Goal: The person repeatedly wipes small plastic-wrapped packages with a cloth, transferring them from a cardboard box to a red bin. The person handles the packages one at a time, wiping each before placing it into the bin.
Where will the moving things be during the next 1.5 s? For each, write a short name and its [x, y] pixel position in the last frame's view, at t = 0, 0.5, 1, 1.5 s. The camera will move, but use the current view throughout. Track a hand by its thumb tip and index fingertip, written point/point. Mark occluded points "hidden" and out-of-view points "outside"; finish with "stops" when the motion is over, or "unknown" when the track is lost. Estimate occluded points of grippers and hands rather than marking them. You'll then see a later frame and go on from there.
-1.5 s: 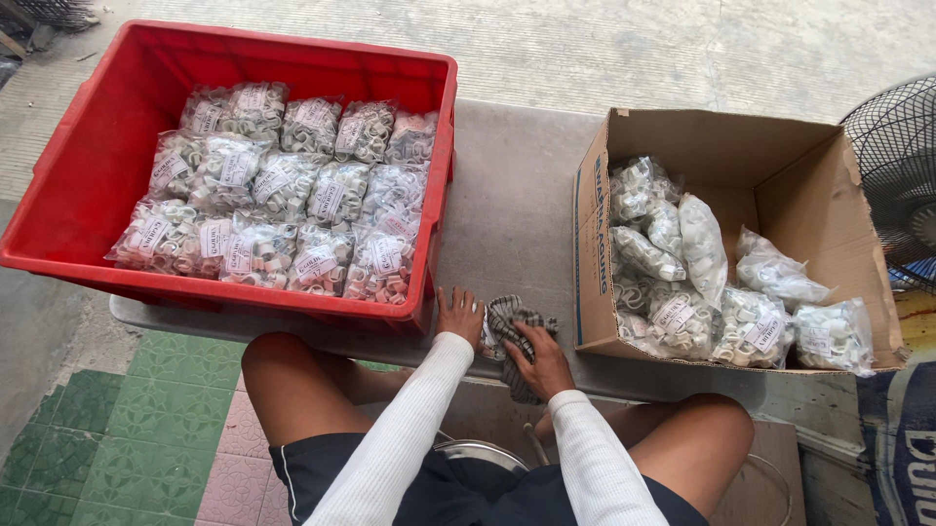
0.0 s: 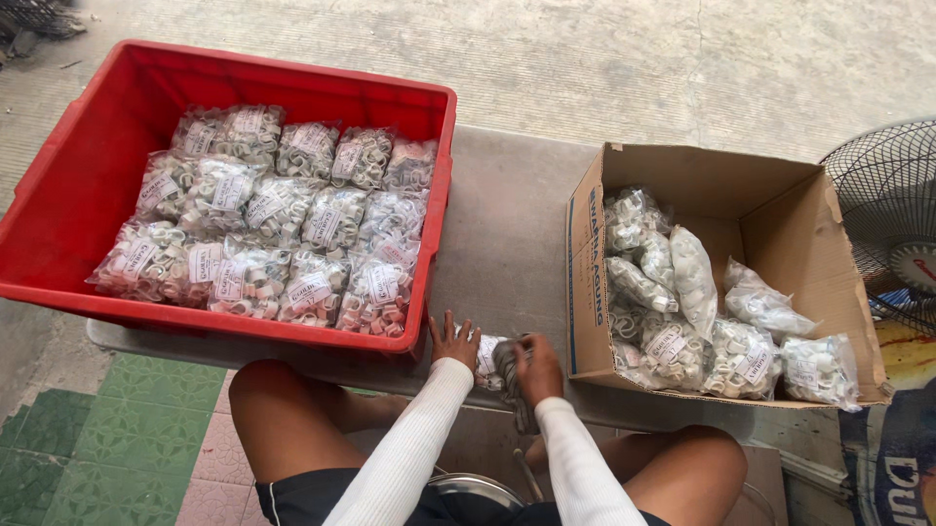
gray checkered cloth: [510, 368] [501, 348] [501, 355] [519, 367]
left hand: [479, 373]/[479, 332] [472, 358]/[478, 332] [475, 359]/[476, 331] [480, 362]/[462, 357]
right hand: [514, 348]/[520, 345] [490, 360]/[493, 344] [497, 366]/[494, 343] [524, 361]/[526, 338]

